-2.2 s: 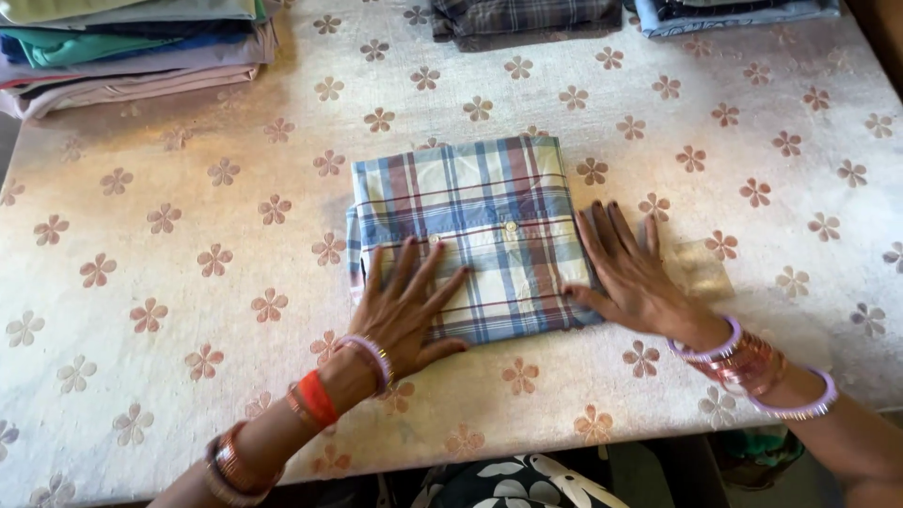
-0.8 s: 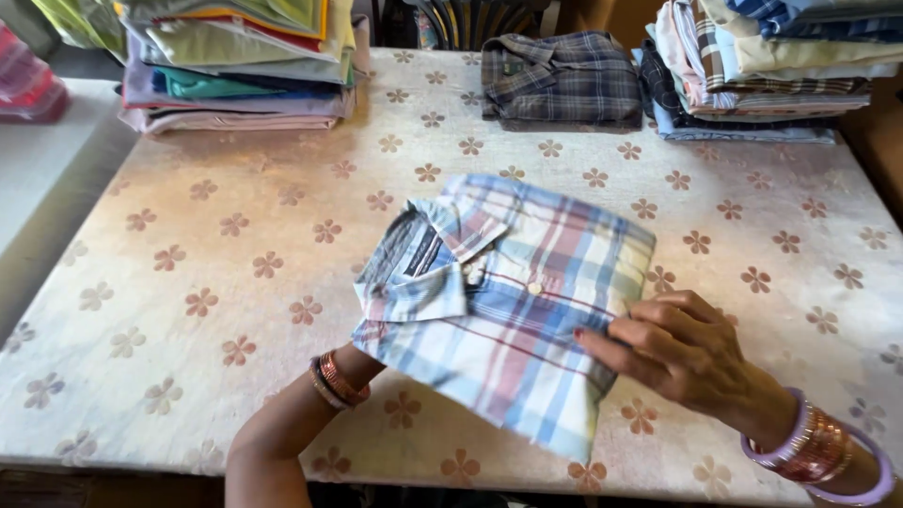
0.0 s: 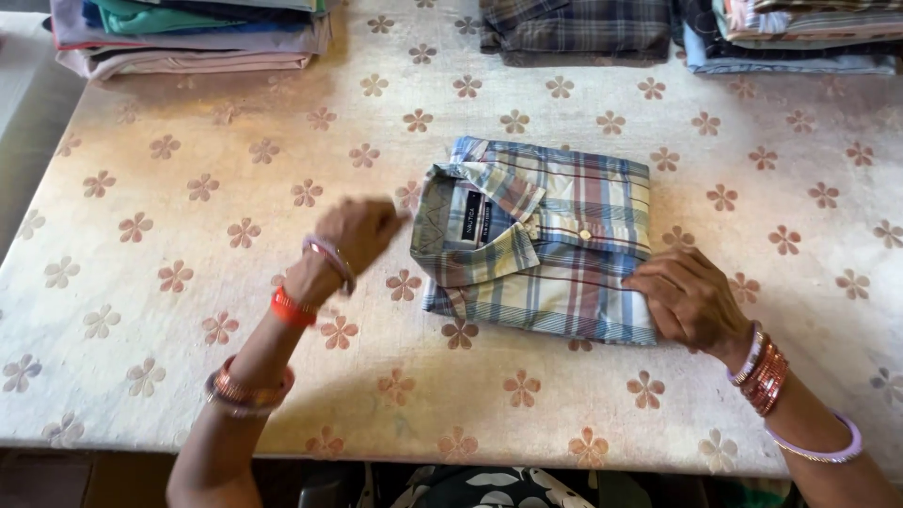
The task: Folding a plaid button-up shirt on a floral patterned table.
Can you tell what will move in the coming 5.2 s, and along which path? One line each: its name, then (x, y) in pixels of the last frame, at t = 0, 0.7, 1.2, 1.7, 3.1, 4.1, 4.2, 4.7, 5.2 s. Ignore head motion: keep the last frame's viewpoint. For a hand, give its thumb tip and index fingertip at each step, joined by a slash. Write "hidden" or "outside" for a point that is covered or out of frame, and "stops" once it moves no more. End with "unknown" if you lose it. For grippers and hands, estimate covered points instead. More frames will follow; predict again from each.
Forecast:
left hand: (406, 216)/(381, 240) (430, 286)/(427, 289) (429, 295)/(408, 298) (563, 204)/(547, 154) (546, 191)/(498, 143) (506, 306)/(504, 243) (502, 308)/(500, 248) (556, 243)/(545, 183) (539, 189)/(516, 145)
right hand: (647, 286)/(632, 278) (631, 340)/(641, 333) (632, 339)/(629, 331) (598, 219)/(597, 163) (623, 327)/(605, 272) (571, 358)/(537, 326) (583, 367)/(547, 337) (618, 315)/(586, 277) (596, 215)/(599, 166)

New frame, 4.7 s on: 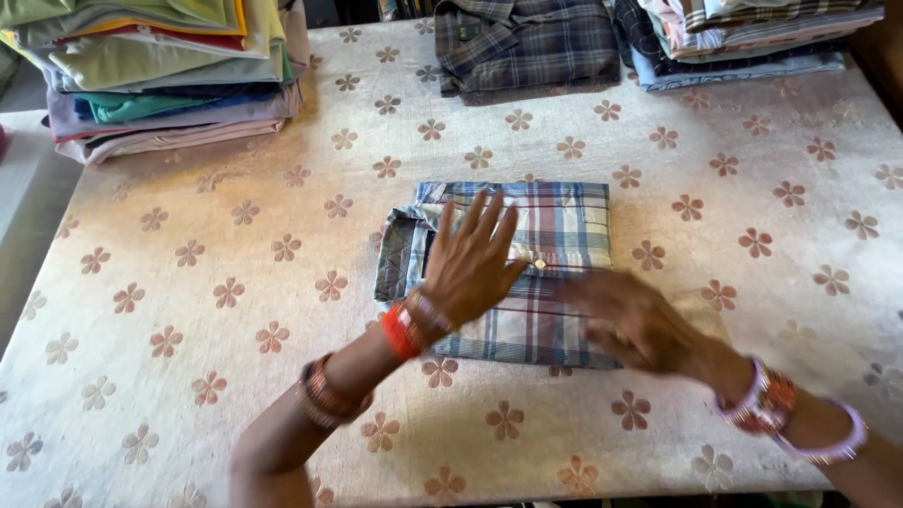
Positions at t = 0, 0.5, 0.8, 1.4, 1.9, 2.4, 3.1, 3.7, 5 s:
blue, white and red plaid shirt: (502, 272) (502, 272) (502, 272) (502, 272) (502, 272) (502, 272) (498, 268) (533, 250) (481, 287)
left hand: (521, 270)/(505, 214) (503, 220)/(479, 181) (501, 221)/(469, 180) (502, 215)/(480, 168) (529, 274)/(542, 234) (535, 274)/(540, 230) (606, 433)/(640, 408) (528, 343)/(550, 311) (421, 188)/(444, 194)
right hand: (583, 333)/(551, 299) (560, 239)/(559, 192) (559, 239)/(557, 192) (578, 284)/(573, 224) (494, 407)/(455, 354) (535, 410)/(505, 402) (585, 269)/(602, 217) (605, 231)/(598, 189) (541, 311)/(531, 305)

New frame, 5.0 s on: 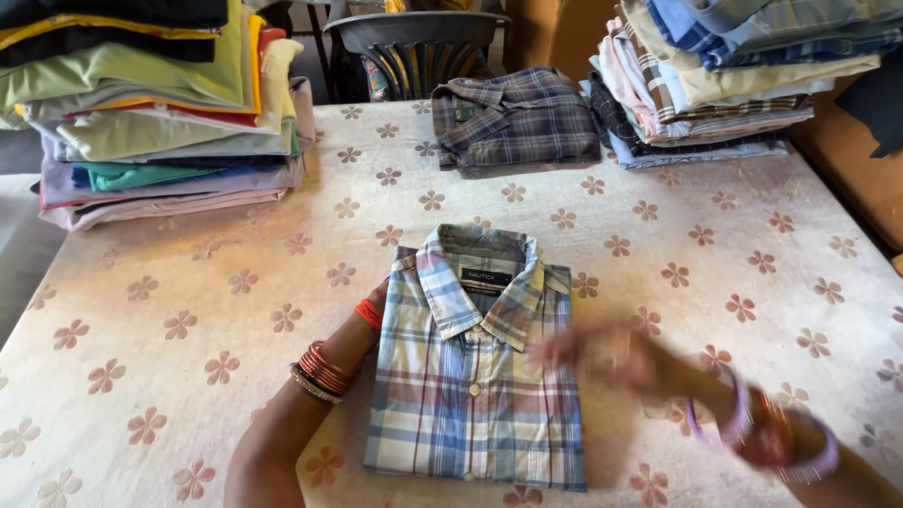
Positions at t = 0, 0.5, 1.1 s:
blue, white and red plaid shirt: (477, 360) (487, 359) (594, 300)
left hand: (417, 260)/(439, 265) (425, 252)/(449, 240) (428, 228)/(435, 221)
right hand: (557, 395)/(544, 386) (512, 277)/(483, 229) (657, 260)/(649, 233)

